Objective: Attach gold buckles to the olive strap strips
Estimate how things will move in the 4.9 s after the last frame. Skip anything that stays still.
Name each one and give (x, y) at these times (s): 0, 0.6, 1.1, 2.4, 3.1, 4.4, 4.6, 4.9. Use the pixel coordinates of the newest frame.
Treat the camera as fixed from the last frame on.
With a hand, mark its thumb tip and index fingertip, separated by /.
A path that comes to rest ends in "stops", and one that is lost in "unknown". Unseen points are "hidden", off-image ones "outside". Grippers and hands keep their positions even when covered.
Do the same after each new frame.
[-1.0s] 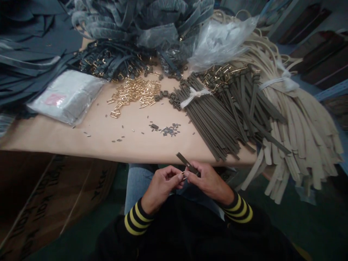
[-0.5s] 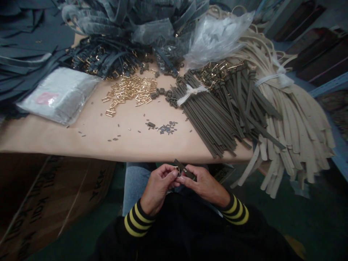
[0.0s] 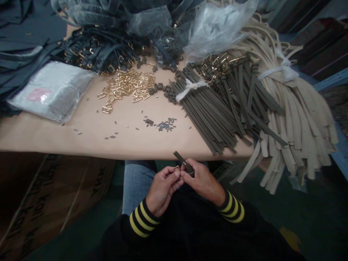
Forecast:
olive strap strip: (185, 164) (188, 166) (190, 180) (178, 177) (179, 179) (182, 190) stops
gold buckle: (178, 167) (180, 175) (178, 176) (183, 179) (186, 182) (184, 190) (182, 190) (181, 190)
left hand: (182, 171)/(179, 173) (179, 173)/(178, 178) (178, 174)/(176, 179) (183, 176)/(179, 180) (184, 178)/(178, 181) (180, 189)/(182, 191) stops
right hand: (182, 172)/(182, 172) (191, 168)/(187, 167) (194, 180)/(194, 184) (187, 180)/(184, 182) (182, 181)/(185, 179) (181, 190)/(184, 189) stops

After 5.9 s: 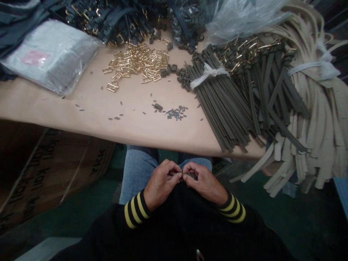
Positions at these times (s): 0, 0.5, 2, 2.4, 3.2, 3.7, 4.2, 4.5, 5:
olive strap strip: (186, 175) (186, 182) (185, 163) (185, 160) (183, 168) (182, 172) (180, 173) (183, 170) (183, 168)
gold buckle: (181, 176) (183, 182) (163, 163) (163, 162) hidden hidden (174, 172) (170, 171) (165, 170)
small olive keeper loop: hidden hidden hidden hidden (187, 170) (179, 171) stops
left hand: (182, 174)/(183, 175) (183, 176)/(181, 175) (171, 163)/(168, 168) (169, 161)/(168, 167) (176, 166)/(173, 172) (177, 168)/(174, 174) (173, 165)/(177, 172) (178, 170)/(180, 173) (175, 168)/(173, 173)
right hand: (184, 177)/(184, 177) (186, 183)/(187, 185) (187, 118)/(182, 118) (183, 84)/(185, 89) (188, 171)/(183, 171) (182, 174)/(177, 171) (179, 172)/(177, 172) (177, 170)/(178, 172) (191, 167)/(188, 161)

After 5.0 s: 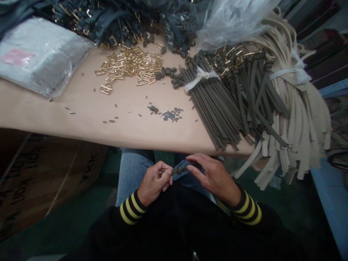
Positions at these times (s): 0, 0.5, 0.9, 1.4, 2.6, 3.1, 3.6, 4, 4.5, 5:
olive strap strip: (182, 168) (183, 180) (184, 179) (183, 180) (178, 182) (182, 178) (183, 173) (255, 79) hidden hidden
gold buckle: (163, 172) (166, 178) (168, 178) (167, 178) hidden hidden (170, 174) hidden hidden hidden
small olive keeper loop: (176, 170) (180, 180) (180, 180) (179, 179) (176, 182) hidden hidden hidden hidden hidden
left hand: (174, 169)/(171, 174) (177, 177)/(174, 180) (178, 179)/(174, 180) (177, 177)/(174, 180) (174, 174)/(175, 181) unknown
right hand: (189, 167)/(186, 162) (183, 185)/(189, 192) (182, 183)/(185, 185) (178, 184)/(176, 179) (176, 184)/(180, 194) (181, 181)/(182, 187) (191, 175)/(188, 178) (254, 57)/(250, 60) (223, 85)/(220, 87) (242, 82)/(239, 84)

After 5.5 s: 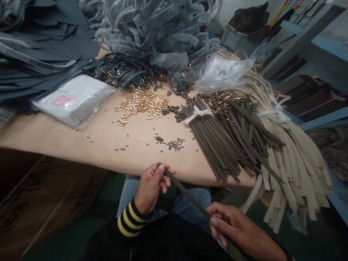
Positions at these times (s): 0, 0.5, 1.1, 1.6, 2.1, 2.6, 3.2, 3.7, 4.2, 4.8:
olive strap strip: (189, 195) (183, 200) (193, 192) (215, 200) (184, 207) (185, 204) (195, 211) (187, 204) (184, 200) (179, 193)
left hand: (169, 165)/(171, 169) (178, 188)/(177, 200) (162, 180)/(159, 188) (180, 191)/(182, 187) (180, 190)/(178, 196) (177, 198)/(182, 198) (171, 200)/(174, 197) (170, 184)/(168, 192) (174, 189)/(173, 195) (169, 186)/(168, 184)
right hand: (207, 217)/(208, 225) (182, 203)/(183, 202) (228, 210)/(218, 203) (213, 206)/(213, 217) (182, 210)/(181, 210) (181, 203)/(181, 202) (183, 198)/(183, 199) (193, 213)/(190, 212) (188, 207)/(181, 199) (180, 195)/(175, 194)

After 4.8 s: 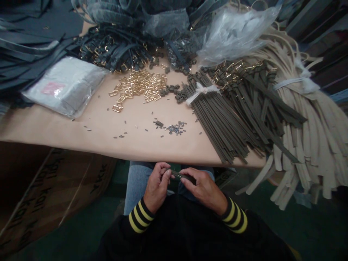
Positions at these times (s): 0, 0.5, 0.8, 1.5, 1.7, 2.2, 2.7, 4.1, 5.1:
olive strap strip: (181, 176) (184, 159) (192, 141) (198, 139) (197, 151) (195, 164) (190, 180) (189, 143) (194, 170)
small olive keeper loop: hidden hidden hidden (184, 125) (183, 136) (180, 165) (186, 177) (191, 146) (199, 174)
left hand: (170, 170)/(170, 168) (174, 154)/(174, 154) (162, 98)/(165, 100) (182, 130)/(183, 129) (191, 166)/(191, 165) (181, 170)/(178, 171) (183, 179)/(185, 178) (155, 110)/(160, 110) (195, 178)/(191, 187)
right hand: (181, 179)/(177, 178) (187, 160)/(189, 171) (191, 139)/(190, 151) (197, 141)/(195, 149) (190, 153)/(189, 160) (194, 167)/(193, 179) (191, 184)/(199, 195) (189, 147)/(189, 157) (188, 176)/(194, 184)

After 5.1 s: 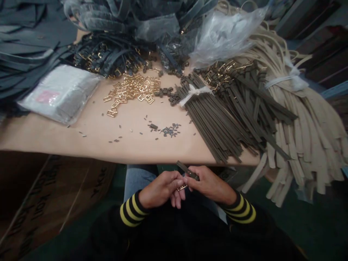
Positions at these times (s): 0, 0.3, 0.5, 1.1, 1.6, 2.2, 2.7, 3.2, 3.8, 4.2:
olive strap strip: (189, 172) (193, 174) (192, 175) (194, 174) (189, 179) (191, 176) (190, 180) (189, 182) (190, 189) (188, 187)
small olive keeper loop: (193, 175) (197, 178) (197, 180) (197, 179) (193, 183) (195, 181) (194, 184) hidden hidden hidden
left hand: (188, 180)/(185, 189) (184, 185)/(184, 190) (184, 187)/(180, 187) (184, 192)/(186, 192) (183, 183)/(178, 189) (189, 190)/(184, 197) (187, 188)/(180, 193) (182, 181)/(177, 187) (183, 184)/(179, 189) (182, 181)/(184, 177)
right hand: (182, 178)/(189, 186) (186, 181)/(191, 188) (186, 182)/(190, 189) (185, 181)/(185, 186) (181, 192)/(180, 188) (184, 185)/(186, 190) (184, 190)/(186, 195) (191, 182)/(190, 187) (192, 190)/(193, 196) (188, 187)/(188, 192)

